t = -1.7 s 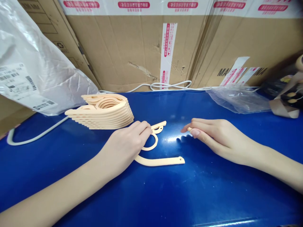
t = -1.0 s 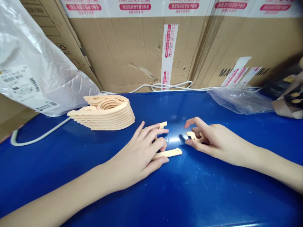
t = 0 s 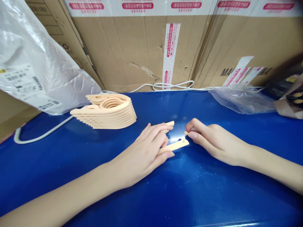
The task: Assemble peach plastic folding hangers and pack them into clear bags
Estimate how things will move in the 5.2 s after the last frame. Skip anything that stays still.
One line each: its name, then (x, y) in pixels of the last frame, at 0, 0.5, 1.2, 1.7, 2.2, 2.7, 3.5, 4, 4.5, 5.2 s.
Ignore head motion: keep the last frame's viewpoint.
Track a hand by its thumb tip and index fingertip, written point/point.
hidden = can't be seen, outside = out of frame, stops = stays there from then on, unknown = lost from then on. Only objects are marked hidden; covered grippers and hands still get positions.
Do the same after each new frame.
peach hanger clip end piece: (187, 134) (188, 138) (185, 141) (178, 140) (183, 138) (183, 137) (181, 138) (182, 139) (181, 142) (186, 146)
left hand: (173, 153)/(164, 155) (171, 150)/(167, 150) (167, 150)/(163, 152) (164, 147)/(161, 148) (165, 146)/(168, 143) (165, 147)/(168, 144) (165, 147)/(166, 148) (166, 147)/(165, 148) (166, 148)/(164, 149) (166, 149)/(162, 153)
right hand: (188, 134)/(189, 138) (183, 144)/(187, 147) (180, 146)/(186, 149) (176, 144)/(182, 146) (174, 142)/(185, 145) (173, 143)/(186, 146) (174, 145)/(182, 142) (174, 145)/(184, 144) (175, 145)/(185, 142) (176, 150)/(186, 147)

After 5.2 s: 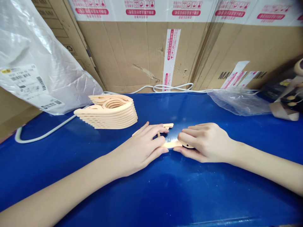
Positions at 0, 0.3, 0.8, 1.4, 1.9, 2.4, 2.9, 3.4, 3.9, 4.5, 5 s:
peach folding hanger: (165, 140) (158, 144) (161, 141) (163, 147) (163, 143) (168, 142) (174, 151) (169, 135) (169, 132) (170, 133) (98, 91)
peach hanger clip end piece: (186, 145) (191, 153) (182, 134) (181, 153) (176, 139) (173, 129) (160, 152) (159, 141) (157, 140) hidden hidden
left hand: (167, 148)/(163, 152) (156, 138)/(164, 136) (157, 135)/(161, 126) (158, 138)/(162, 126) (161, 140)/(162, 130) (152, 135)/(165, 132) (165, 160)/(172, 134) (167, 148)/(164, 125) (168, 152)/(163, 120) (167, 147)/(168, 117) (101, 98)/(98, 79)
right hand: (176, 149)/(186, 147) (180, 179)/(195, 160) (177, 158)/(176, 141) (182, 168)/(162, 148) (186, 151)/(167, 148) (183, 132)/(176, 132) (184, 142)/(171, 142) (184, 123)/(186, 130) (183, 126)/(190, 135) (191, 119)/(186, 136) (180, 137)/(173, 123)

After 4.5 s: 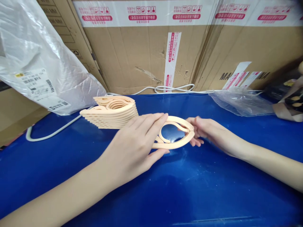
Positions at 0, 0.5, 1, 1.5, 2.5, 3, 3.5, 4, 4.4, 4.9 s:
peach folding hanger: (169, 132) (102, 94) (108, 101) stops
clear plastic bag: (240, 103) (240, 103) (240, 103) (240, 103) (240, 103) (240, 103) (240, 103) (240, 103) (240, 103) (227, 98)
left hand: (167, 146)/(168, 118) (105, 100)/(102, 81) (107, 111)/(109, 86) (110, 110)/(111, 87) (97, 96)/(97, 92) (100, 96)/(99, 92) (133, 109)/(147, 82) (169, 141)/(165, 123) (168, 141)/(166, 124) (166, 140)/(166, 119)
right hand: (190, 120)/(185, 135) (180, 137)/(173, 123) (180, 136)/(174, 123) (180, 136)/(173, 123) (180, 136)/(173, 123) (180, 136)/(173, 123) (180, 136)/(173, 123) (180, 137)/(173, 123) (209, 104)/(210, 101) (232, 90)/(235, 102)

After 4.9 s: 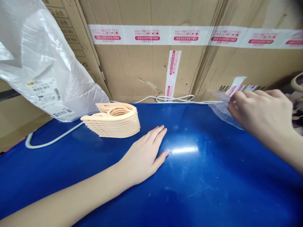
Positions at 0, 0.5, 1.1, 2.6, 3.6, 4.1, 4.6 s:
peach folding hanger: (113, 112) (113, 112) (113, 112) (113, 112) (113, 112) (114, 111) (163, 134)
clear plastic bag: (226, 110) (182, 142) (171, 134) (184, 160) (181, 167) (177, 166) (177, 166)
left hand: (167, 152)/(167, 130) (153, 141)/(161, 135) (180, 180)/(177, 153) (170, 192)/(166, 140) (103, 118)/(110, 91) (107, 117)/(113, 97) (161, 161)/(168, 116)
right hand: (230, 104)/(234, 115) (198, 194)/(180, 183) (207, 129)/(205, 135) (200, 168)/(178, 144) (201, 168)/(184, 156) (217, 144)/(211, 144) (205, 161)/(201, 128)

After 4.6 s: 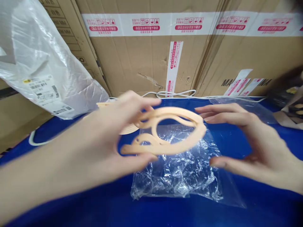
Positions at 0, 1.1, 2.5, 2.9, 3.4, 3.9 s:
peach folding hanger: (163, 131) hidden (166, 140) (163, 140) (162, 139) (161, 138)
left hand: (161, 159)/(168, 113) (172, 176)/(168, 132) (173, 177)/(185, 161) (170, 173)/(185, 163) (165, 168)/(182, 160) (164, 164)/(178, 153)

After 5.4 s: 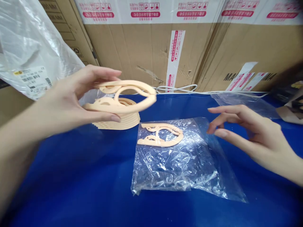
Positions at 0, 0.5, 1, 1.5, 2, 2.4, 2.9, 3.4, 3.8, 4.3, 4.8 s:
peach folding hanger: (122, 96) (185, 156) (187, 154) (187, 155) (189, 155) (209, 132) (231, 135) (209, 150) (219, 147) (196, 156) (181, 159)
left hand: (118, 114)/(122, 79) (180, 175)/(181, 134) (179, 187)/(178, 127) (181, 186)/(179, 130) (189, 191)/(182, 133) (166, 151)/(171, 127) (158, 149)/(168, 151) (170, 167)/(177, 142) (172, 189)/(176, 139) (174, 187)/(176, 137) (175, 183)/(176, 138)
right hand: (218, 130)/(208, 114) (206, 161)/(215, 165) (207, 159)/(216, 160) (206, 157)/(205, 153) (195, 181)/(185, 135) (216, 152)/(205, 115) (240, 147)/(238, 132) (227, 164)/(207, 139) (233, 159)/(217, 132) (211, 172)/(194, 143) (207, 165)/(201, 148)

